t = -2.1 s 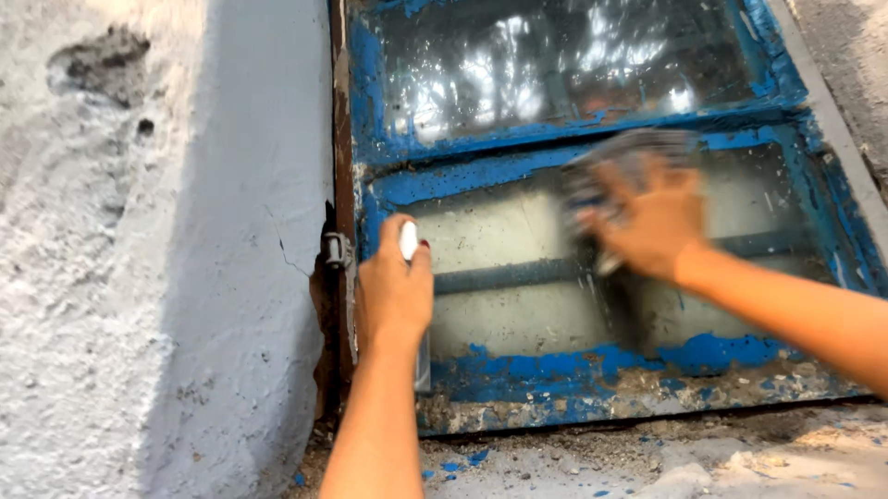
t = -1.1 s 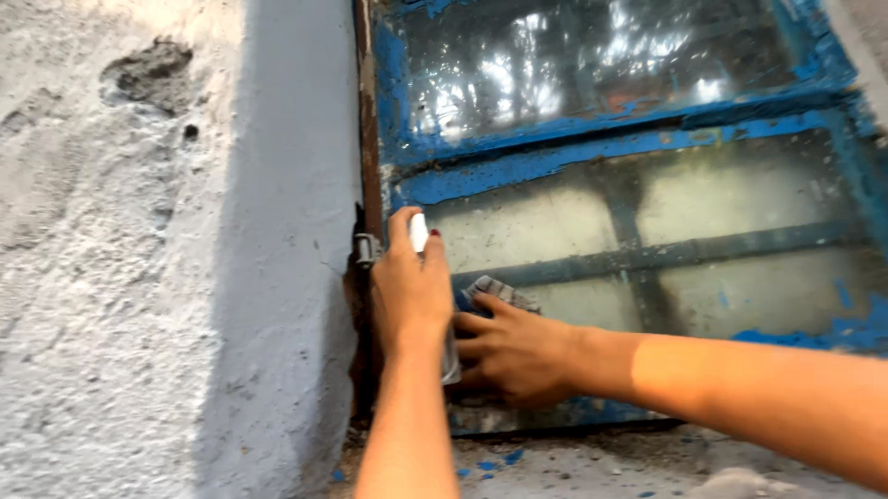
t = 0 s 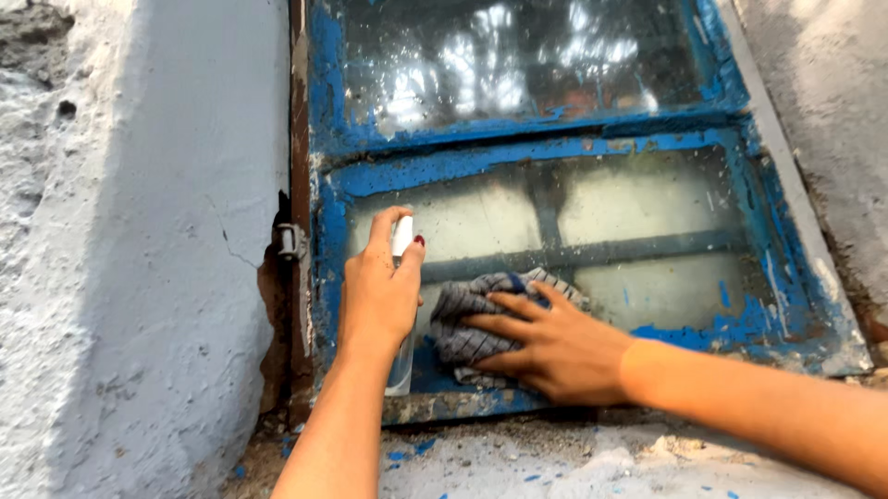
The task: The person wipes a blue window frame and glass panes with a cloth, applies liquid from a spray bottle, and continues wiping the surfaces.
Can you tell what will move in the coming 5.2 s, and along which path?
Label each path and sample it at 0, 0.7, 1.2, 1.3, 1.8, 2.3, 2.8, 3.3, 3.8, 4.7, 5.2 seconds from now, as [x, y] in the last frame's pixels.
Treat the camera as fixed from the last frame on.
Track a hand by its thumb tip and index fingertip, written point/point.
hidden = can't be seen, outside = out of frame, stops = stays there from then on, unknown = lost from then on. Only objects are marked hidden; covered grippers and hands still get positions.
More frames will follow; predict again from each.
clear spray bottle with white nozzle: [398, 305] [419, 310] [419, 308] [420, 310] [426, 307] [429, 306] [440, 313] [449, 313] [465, 326] [461, 325] [474, 340]
gray checkered cloth: [493, 322] [686, 203] [547, 299] [580, 238] [615, 238] [694, 185] [556, 298] [740, 198] [650, 304] [679, 281] [751, 230]
left hand: [418, 246]/[409, 216] [437, 249]/[427, 221] [440, 250]/[430, 222] [441, 248]/[431, 221] [448, 247]/[438, 217] [452, 246]/[443, 217] [465, 254]/[456, 225] [472, 254]/[462, 223] [495, 264]/[486, 237] [488, 263]/[477, 236] [511, 279]/[508, 248]
right hand: [521, 379]/[474, 364] [634, 241]/[642, 188] [558, 367]/[507, 336] [598, 291]/[545, 262] [591, 284]/[564, 246] [665, 207]/[655, 175] [587, 347]/[513, 332] [700, 211]/[693, 173] [686, 348]/[622, 338] [693, 320]/[636, 297] [730, 259]/[708, 222]

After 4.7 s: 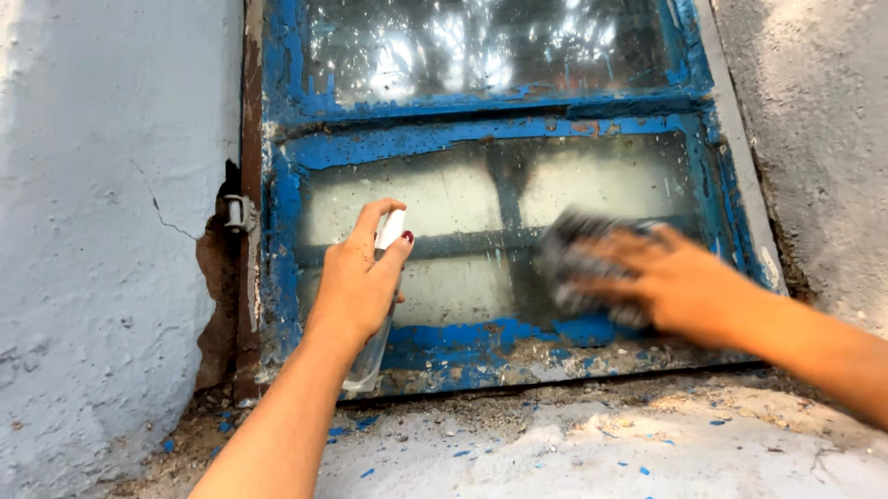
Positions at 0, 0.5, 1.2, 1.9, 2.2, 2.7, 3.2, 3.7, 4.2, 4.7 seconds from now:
clear spray bottle with white nozzle: [377, 302] [389, 318] [385, 323] [363, 299] [357, 302] [358, 299] [361, 301] [366, 302] [362, 306] [379, 302]
gray checkered cloth: [599, 266] [678, 219] [678, 225] [576, 200] [441, 294] [676, 189] [460, 291] [663, 190] [513, 222] [609, 178]
left hand: [406, 241]/[401, 212] [429, 257]/[432, 226] [412, 257]/[401, 239] [375, 234]/[363, 209] [376, 234]/[363, 209] [373, 233]/[363, 208] [379, 234]/[366, 206] [384, 238]/[374, 213] [384, 240]/[374, 217] [410, 245]/[405, 220]
right hand: [611, 305]/[557, 280] [656, 247]/[641, 209] [658, 252]/[643, 213] [550, 235]/[535, 181] [453, 344]/[396, 324] [636, 189]/[658, 149] [486, 338]/[424, 315] [630, 205]/[647, 155] [520, 269]/[474, 247] [577, 218]/[574, 157]

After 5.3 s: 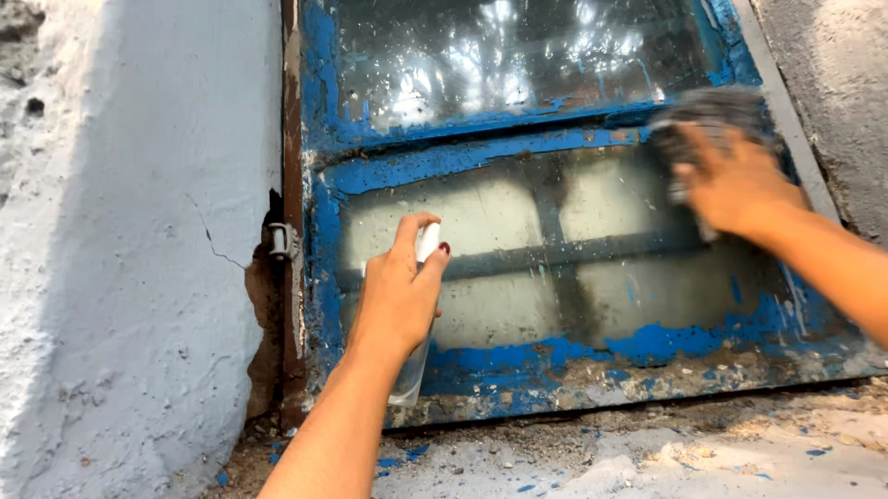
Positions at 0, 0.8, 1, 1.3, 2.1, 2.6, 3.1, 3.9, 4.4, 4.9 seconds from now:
clear spray bottle with white nozzle: [415, 315] [426, 328] [431, 326] [437, 333] [441, 327] [423, 325] [420, 322] [417, 344] stops
gray checkered cloth: [715, 150] [649, 203] [766, 183] [656, 229] [753, 293] [553, 310] [753, 178] [593, 244] [596, 247] [598, 250]
left hand: [442, 252]/[436, 227] [456, 264]/[451, 240] [464, 263]/[458, 237] [471, 267]/[464, 242] [470, 260]/[463, 233] [453, 259]/[445, 232] [448, 258]/[443, 232] [441, 272]/[427, 253] [440, 273]/[424, 258] [435, 270]/[419, 251]
right hand: [674, 165]/[684, 119] [648, 236]/[622, 185] [736, 204]/[754, 171] [625, 274]/[618, 216] [859, 304]/[737, 318] [607, 320]/[549, 353] [735, 199]/[737, 163] [613, 289]/[556, 246] [619, 294]/[558, 249] [619, 297]/[559, 251]

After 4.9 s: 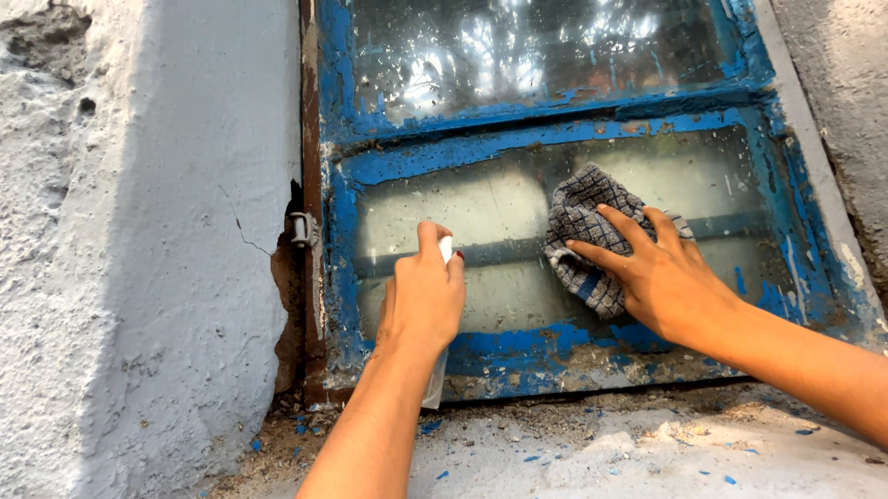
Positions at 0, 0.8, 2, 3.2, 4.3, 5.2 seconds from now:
clear spray bottle with white nozzle: [434, 323] [425, 304] [368, 276] [425, 315] [458, 308] [448, 308]
gray checkered cloth: [605, 238] [731, 196] [420, 260] [659, 174] [676, 169] [555, 289]
left hand: [456, 256]/[440, 239] [429, 236]/[418, 216] [371, 208]/[354, 192] [445, 255]/[433, 238] [491, 288]/[482, 225] [477, 284]/[460, 221]
right hand: [624, 282]/[569, 240] [698, 216]/[715, 163] [405, 330]/[386, 300] [671, 227]/[637, 187] [664, 215]/[649, 173] [601, 333]/[541, 309]

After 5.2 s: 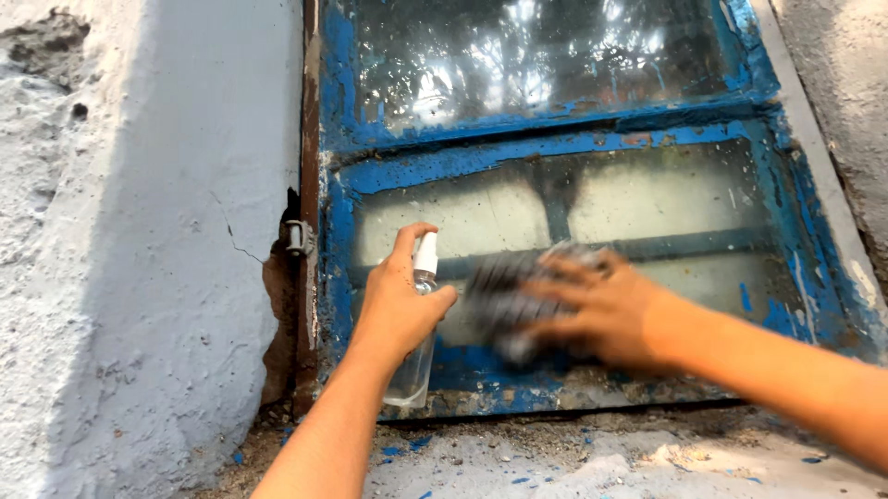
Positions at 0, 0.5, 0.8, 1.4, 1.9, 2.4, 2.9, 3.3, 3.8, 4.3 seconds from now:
clear spray bottle with white nozzle: [415, 320] [422, 320] [420, 319] [423, 314] [432, 320] stops
gray checkered cloth: [530, 302] [731, 191] [513, 312] [740, 180] [558, 321] [746, 177] [551, 317] [758, 171] [563, 315] [752, 180]
left hand: [445, 296]/[430, 230] [452, 292]/[438, 228] [453, 290]/[440, 227] [456, 287]/[442, 222] [466, 292]/[451, 228] stops
right hand: [576, 349]/[515, 323] [679, 215]/[687, 176] [548, 357]/[495, 342] [700, 203]/[716, 156] [567, 384]/[519, 349] [717, 196]/[724, 144] [588, 367]/[518, 346] [742, 190]/[747, 140] [608, 362]/[537, 341] [728, 196]/[738, 151]

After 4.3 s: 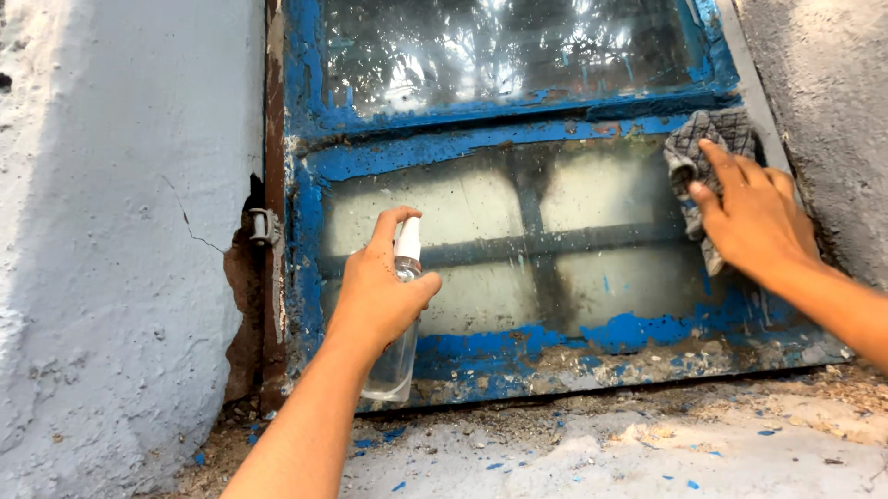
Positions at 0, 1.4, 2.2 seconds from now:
clear spray bottle with white nozzle: [397, 310] [331, 279] [338, 295]
gray checkered cloth: [713, 173] [380, 196] [680, 171]
left hand: [429, 280]/[417, 216] [347, 237]/[322, 183] [366, 253]/[344, 201]
right hand: [690, 189]/[700, 145] [363, 252]/[350, 203] [631, 210]/[647, 152]

